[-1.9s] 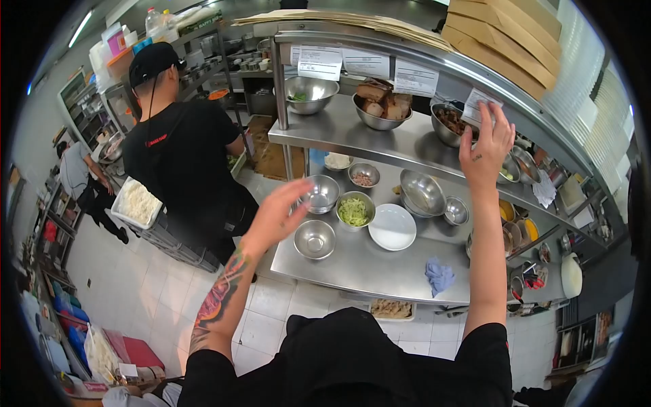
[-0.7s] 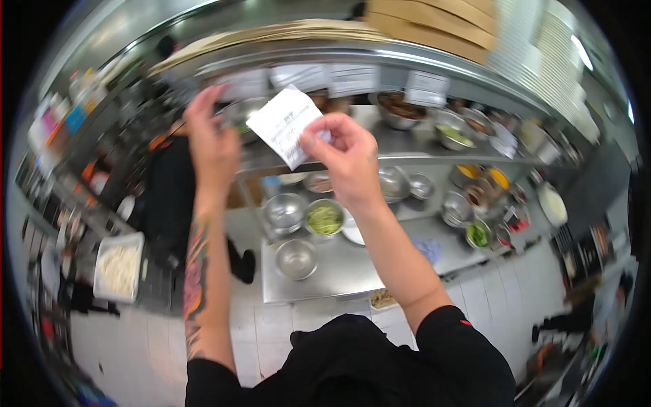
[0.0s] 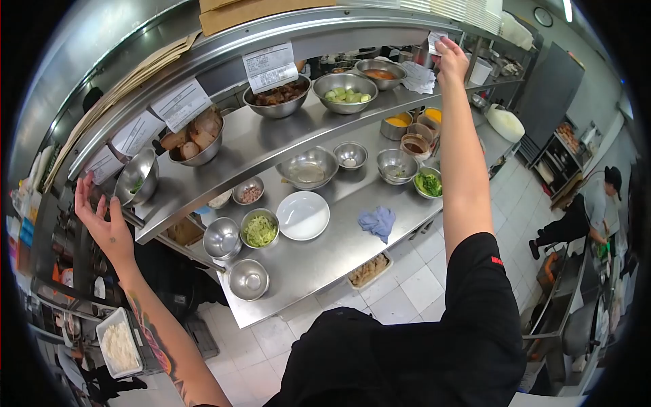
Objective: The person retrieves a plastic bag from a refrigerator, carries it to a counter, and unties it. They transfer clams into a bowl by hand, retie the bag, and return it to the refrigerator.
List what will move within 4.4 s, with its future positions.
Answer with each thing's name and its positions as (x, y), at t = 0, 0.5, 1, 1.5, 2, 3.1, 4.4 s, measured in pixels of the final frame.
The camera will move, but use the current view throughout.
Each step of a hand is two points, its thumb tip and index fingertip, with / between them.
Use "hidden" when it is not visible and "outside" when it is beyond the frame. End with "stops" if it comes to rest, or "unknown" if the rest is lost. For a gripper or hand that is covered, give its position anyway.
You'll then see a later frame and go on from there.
white paper order ticket: (437, 43) (432, 44) (422, 46) stops
left hand: (111, 194)/(80, 175) (113, 201)/(89, 172) (108, 206)/(95, 176) (108, 205)/(96, 172) (134, 218)/(126, 195) (157, 200)/(148, 183) (217, 220)/(215, 222)
right hand: (436, 39)/(440, 35) (361, 93)/(362, 82) (173, 184)/(154, 173) (207, 225)/(190, 215) (249, 158)/(235, 147) (261, 258)/(244, 254) (414, 299)/(413, 295)

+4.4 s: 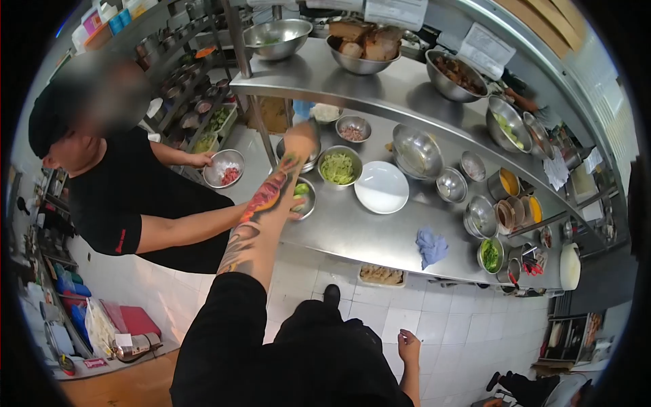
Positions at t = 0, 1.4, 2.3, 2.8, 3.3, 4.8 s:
empty steel bowl: (295, 153) (558, 266) (566, 268) (566, 268) hidden hidden
grey refrigerator door: hidden (593, 226) (593, 226) (601, 223) (601, 219) (573, 195)
left hand: (312, 129)/(307, 130) (552, 276)/(552, 272) (593, 242)/(591, 240) (582, 238)/(580, 236) (587, 234)/(586, 230) unknown
right hand: (400, 332)/(401, 328) outside (586, 322)/(585, 322) (617, 236)/(618, 232) (615, 229)/(615, 229) unknown

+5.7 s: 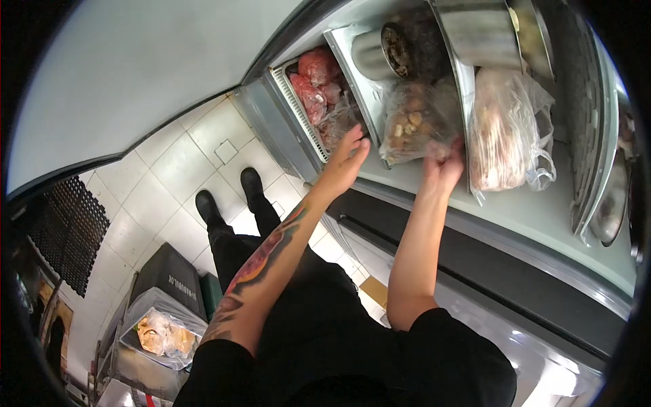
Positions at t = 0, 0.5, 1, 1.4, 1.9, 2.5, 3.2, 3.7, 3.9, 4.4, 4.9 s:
grey refrigerator door: (127, 76) (127, 76) (127, 76) (127, 76) (105, 25) (106, 122) (326, 345) stops
clear plastic bag of clams: (416, 122) (388, 136) (384, 124) (380, 131) (342, 161) (289, 209) (296, 285) outside outside outside outside
left hand: (366, 141)/(359, 127) (375, 139)/(361, 122) (400, 165)/(407, 152) (355, 220)/(363, 212) unknown
right hand: (455, 139)/(454, 131) (416, 159)/(407, 157) (416, 153)/(413, 154) (437, 135)/(429, 128) (408, 166)/(414, 153) (324, 225)/(319, 208) (310, 319)/(319, 319) outside outside outside outside

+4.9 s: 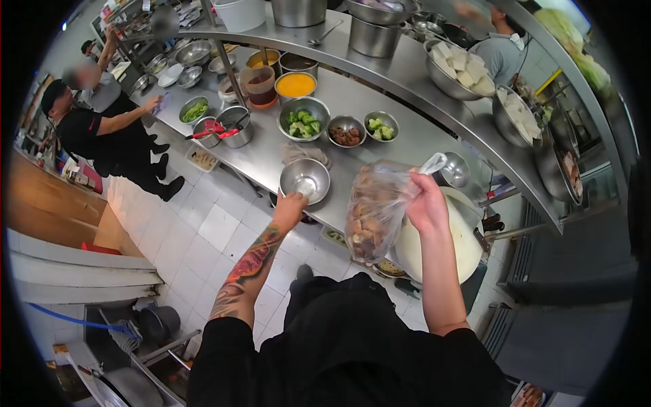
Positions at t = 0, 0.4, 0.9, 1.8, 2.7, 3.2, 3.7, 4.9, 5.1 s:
empty steel bowl: (304, 181) (322, 175) stops
clear plastic bag of clams: (378, 211) (377, 197) (375, 198) (383, 186) stops
white square dish: hidden hidden hidden hidden (203, 200) (263, 170) (266, 156) stops
metal tongs: hidden hidden hidden hidden hidden (244, 114) (255, 116) (278, 144) (280, 148)
green broccoli florets: (303, 123) (303, 123) (303, 123) (303, 123) (303, 123) (303, 123) (303, 123) (251, 123) (244, 120)
left hand: (304, 204)/(306, 203) (317, 198)/(321, 191) (233, 245)/(230, 237) (215, 142)/(213, 146) (195, 206)/(195, 204) (254, 165)/(252, 167) (245, 162)/(245, 161) (235, 175)/(237, 174) (239, 168)/(243, 168)
right hand: (415, 172)/(414, 168) (396, 176)/(396, 176) (381, 179)/(382, 173) (361, 315)/(367, 325) (286, 183)/(294, 187) (227, 121)/(231, 120) (263, 127)/(261, 116) (284, 147)/(287, 146) (282, 155)/(288, 154)

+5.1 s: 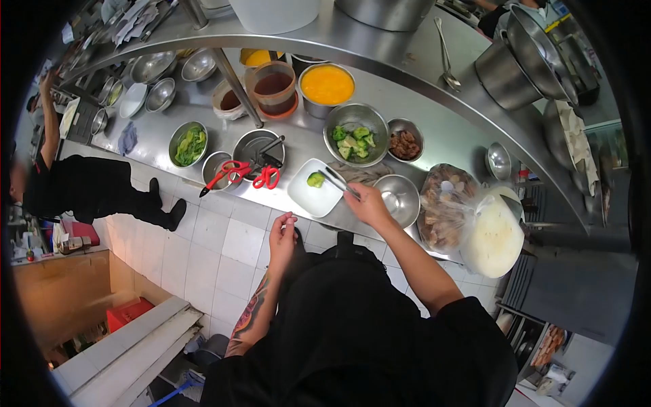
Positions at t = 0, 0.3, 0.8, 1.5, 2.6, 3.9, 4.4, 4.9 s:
metal tongs: (339, 182) (361, 157) (351, 177) (358, 157) (377, 143) (354, 184) (374, 153) (376, 151)
left hand: (291, 218)/(291, 211) (289, 221)/(290, 216) (281, 220)/(282, 214) (286, 222)/(290, 217) (278, 221)/(282, 217) (273, 223)/(279, 218) (268, 223)/(274, 217) unknown
right hand: (346, 193)/(349, 187) (369, 163)/(376, 160) (367, 187)/(364, 187) (366, 166)/(371, 163) (385, 150)/(386, 144) (360, 193)/(362, 190) (378, 162)/(380, 157) (378, 162)/(382, 154)

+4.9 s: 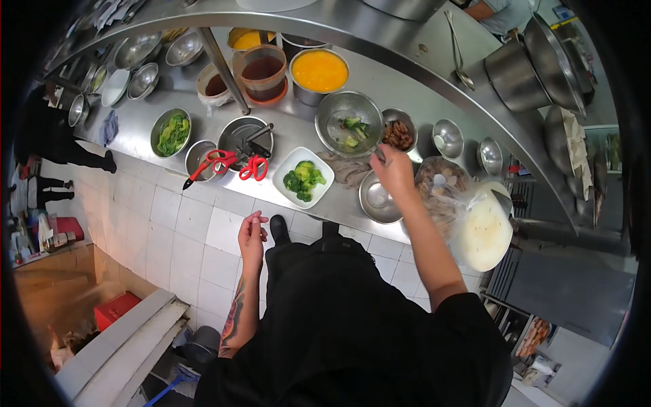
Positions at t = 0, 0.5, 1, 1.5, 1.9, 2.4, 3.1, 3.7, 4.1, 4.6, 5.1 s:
white square dish: (303, 177) (303, 177) (303, 177) (303, 177) (303, 177) (303, 177) (300, 180) (358, 166) (376, 128) (389, 99) (454, 125)
metal tongs: (370, 142) (345, 177) (358, 168) (352, 156) (321, 176) (364, 144) (292, 154) hidden hidden hidden hidden
green broccoli florets: (303, 179) (303, 179) (303, 179) (303, 179) (303, 179) (303, 179) (297, 182) (368, 171) (382, 129) (391, 100) (454, 125)
right hand: (372, 153)/(376, 146) (358, 187)/(360, 177) (362, 179)/(365, 168) (365, 163)/(366, 156) (334, 183)/(330, 175) (372, 149)/(373, 144) (302, 164)/(306, 159) (448, 193)/(445, 187) (407, 261)/(405, 255) (462, 220)/(466, 213) (458, 224)/(465, 210)

